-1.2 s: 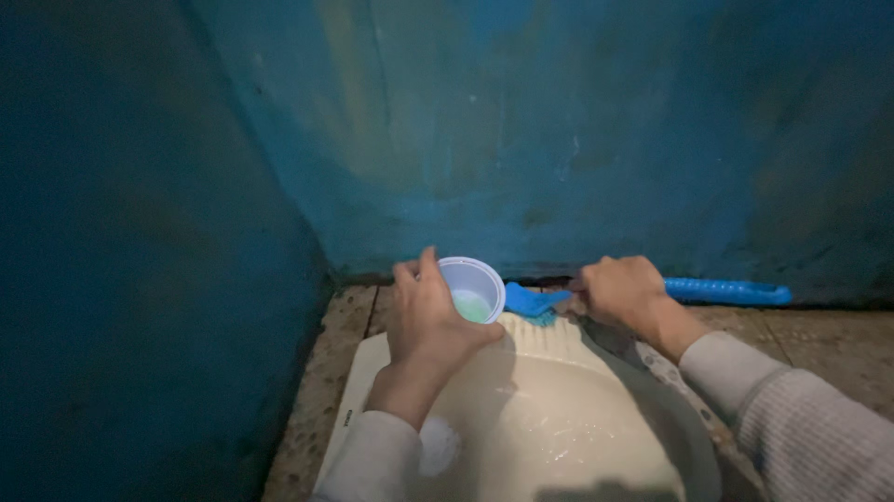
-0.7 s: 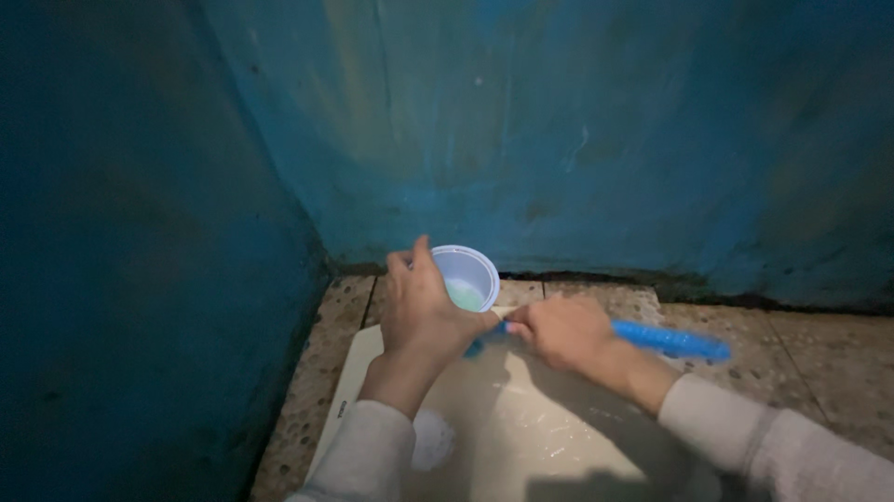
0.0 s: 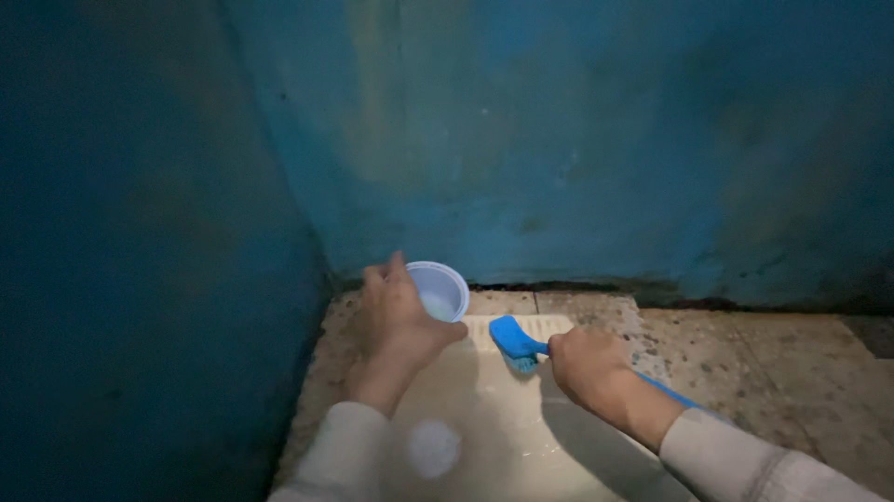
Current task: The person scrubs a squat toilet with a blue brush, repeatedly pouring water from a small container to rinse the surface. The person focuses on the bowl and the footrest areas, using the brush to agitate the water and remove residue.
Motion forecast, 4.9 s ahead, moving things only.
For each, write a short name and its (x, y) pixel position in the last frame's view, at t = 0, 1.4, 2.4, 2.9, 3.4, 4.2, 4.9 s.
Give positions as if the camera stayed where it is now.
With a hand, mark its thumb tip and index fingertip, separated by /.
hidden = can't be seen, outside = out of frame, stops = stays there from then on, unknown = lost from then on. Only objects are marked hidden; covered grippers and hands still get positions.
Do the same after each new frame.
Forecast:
blue scrub brush: (601, 368) (500, 318) (659, 329) (653, 305) (627, 299) (618, 295) (615, 292)
small lavender plastic cup: (432, 294) (422, 304) (454, 301) (472, 309) (496, 312) (507, 317) (523, 307)
left hand: (460, 336)/(396, 257) (449, 342)/(392, 267) (477, 340)/(423, 258) (495, 354)/(443, 270) (525, 346)/(461, 264) (539, 353)/(467, 273) (552, 345)/(483, 264)
right hand: (568, 357)/(567, 357) (502, 325)/(491, 318) (597, 340)/(590, 322) (630, 321)/(602, 311) (592, 312)/(584, 308) (581, 300)/(571, 293) (580, 299)/(571, 289)

